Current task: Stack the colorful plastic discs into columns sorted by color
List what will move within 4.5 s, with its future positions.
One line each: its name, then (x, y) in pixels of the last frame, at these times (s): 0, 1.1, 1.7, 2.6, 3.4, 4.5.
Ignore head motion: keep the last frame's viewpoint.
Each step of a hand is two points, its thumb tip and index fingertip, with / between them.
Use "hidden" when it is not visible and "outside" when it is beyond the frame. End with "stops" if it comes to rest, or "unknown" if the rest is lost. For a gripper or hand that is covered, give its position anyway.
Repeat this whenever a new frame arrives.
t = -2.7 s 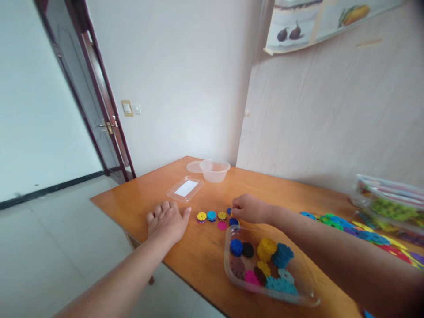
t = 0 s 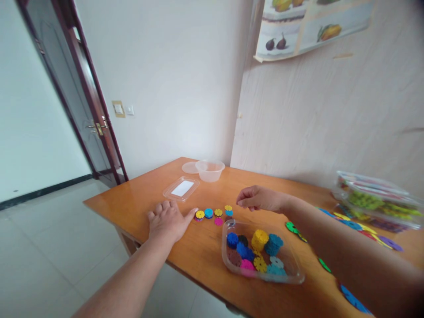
light blue plastic disc: (229, 213) (234, 209) (249, 254) (249, 254) (249, 254) hidden
right hand: (238, 206)/(239, 206) (236, 215)/(235, 209) (238, 217)/(236, 214) (233, 216)/(234, 214) (239, 219)/(237, 214) (218, 218)/(220, 210)

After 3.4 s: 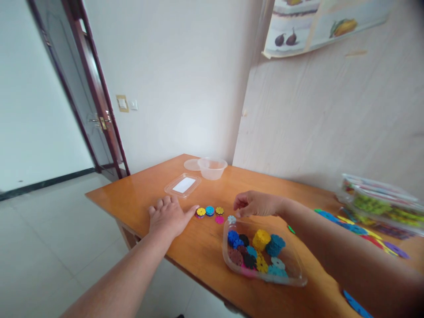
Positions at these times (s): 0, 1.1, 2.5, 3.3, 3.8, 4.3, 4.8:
yellow plastic disc: (219, 210) (220, 210) (259, 262) stops
dark teal plastic disc: hidden hidden (221, 212) (225, 213) (240, 215) (252, 253) (252, 253)
brown plastic disc: hidden hidden hidden (219, 211) (219, 211) (220, 210) (251, 250)
right hand: (240, 218)/(238, 213) (219, 215)/(221, 207) (225, 216)/(229, 211) (229, 214)/(231, 210) (242, 215)/(242, 217) (225, 219)/(222, 210) (245, 213)/(246, 213)

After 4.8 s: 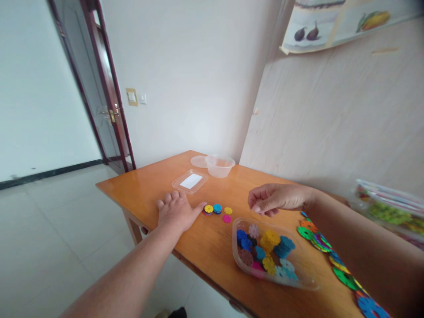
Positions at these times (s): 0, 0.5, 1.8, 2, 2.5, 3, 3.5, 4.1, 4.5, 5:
yellow plastic disc: (228, 210) (229, 210) (273, 258) (273, 258) hidden hidden hidden hidden hidden hidden
pink plastic disc: (227, 218) (227, 218) (227, 217) (238, 213) (273, 259) stops
light blue plastic disc: (217, 208) (217, 208) (217, 208) (217, 208) (217, 208) (220, 204) (255, 242) stops
light blue plastic disc: hidden hidden hidden hidden hidden hidden (216, 206) (218, 207) (219, 204) (266, 264)
right hand: (255, 212)/(255, 212) (232, 216)/(230, 208) (230, 223)/(231, 217) (236, 213)/(236, 209) (227, 207)/(226, 202) (223, 205)/(228, 203) (227, 205)/(225, 202) (222, 207)/(223, 205) (224, 204)/(224, 204) (241, 204)/(241, 205)

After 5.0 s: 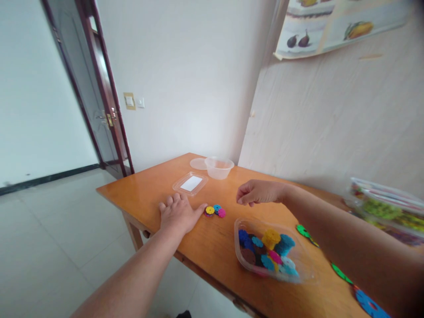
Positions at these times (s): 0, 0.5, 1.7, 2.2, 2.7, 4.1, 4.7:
clear rectangular plastic container: (272, 252) (272, 252) (249, 206) (230, 195) stops
pink plastic disc: (222, 213) (222, 214) (245, 200) hidden hidden hidden hidden
right hand: (242, 205)/(242, 205) (222, 217)/(227, 213) (246, 214)/(239, 185) (230, 206)/(222, 178) (234, 211)/(233, 215) (213, 215)/(210, 212) (228, 200)/(224, 193)

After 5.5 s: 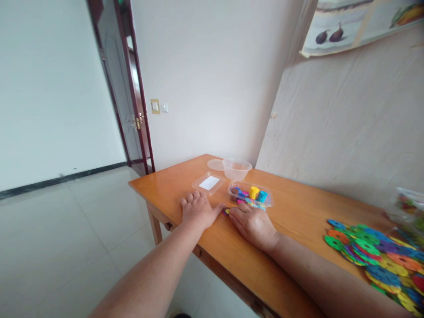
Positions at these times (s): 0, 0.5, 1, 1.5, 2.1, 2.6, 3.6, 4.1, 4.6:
yellow plastic disc: (228, 211) (230, 211) (254, 188) (254, 190) (254, 190) hidden hidden hidden hidden
dark blue plastic disc: (236, 211) (236, 211) (236, 211) (232, 210) (236, 211) (250, 188) hidden hidden hidden
yellow plastic disc: hidden hidden hidden hidden hidden (236, 212) (253, 188) stops
light blue plastic disc: hidden hidden hidden hidden hidden hidden (237, 213) (235, 211) (253, 196)
right hand: (233, 216)/(232, 218) (235, 215)/(235, 218) (257, 194)/(254, 187) (237, 213)/(237, 216) (239, 215)/(238, 216) (256, 195)/(252, 188) (260, 194)/(256, 187) (241, 215)/(244, 220) (246, 210)/(243, 208)

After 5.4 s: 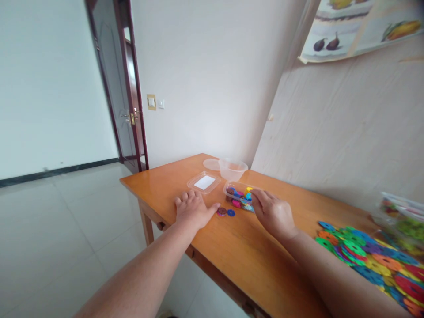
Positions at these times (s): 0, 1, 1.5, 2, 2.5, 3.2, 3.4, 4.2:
brown plastic disc: (222, 210) (222, 210) (223, 212) (223, 212) (230, 198) hidden hidden hidden
dark brown plastic disc: hidden hidden hidden hidden (225, 213) (225, 213) (225, 213) (247, 186)
right hand: (253, 197)/(250, 192) (249, 198)/(245, 192) (231, 215)/(231, 219) (229, 217)/(226, 216) (237, 209)/(232, 203) (250, 195)/(247, 190) (243, 204)/(238, 198) (252, 193)/(250, 187)

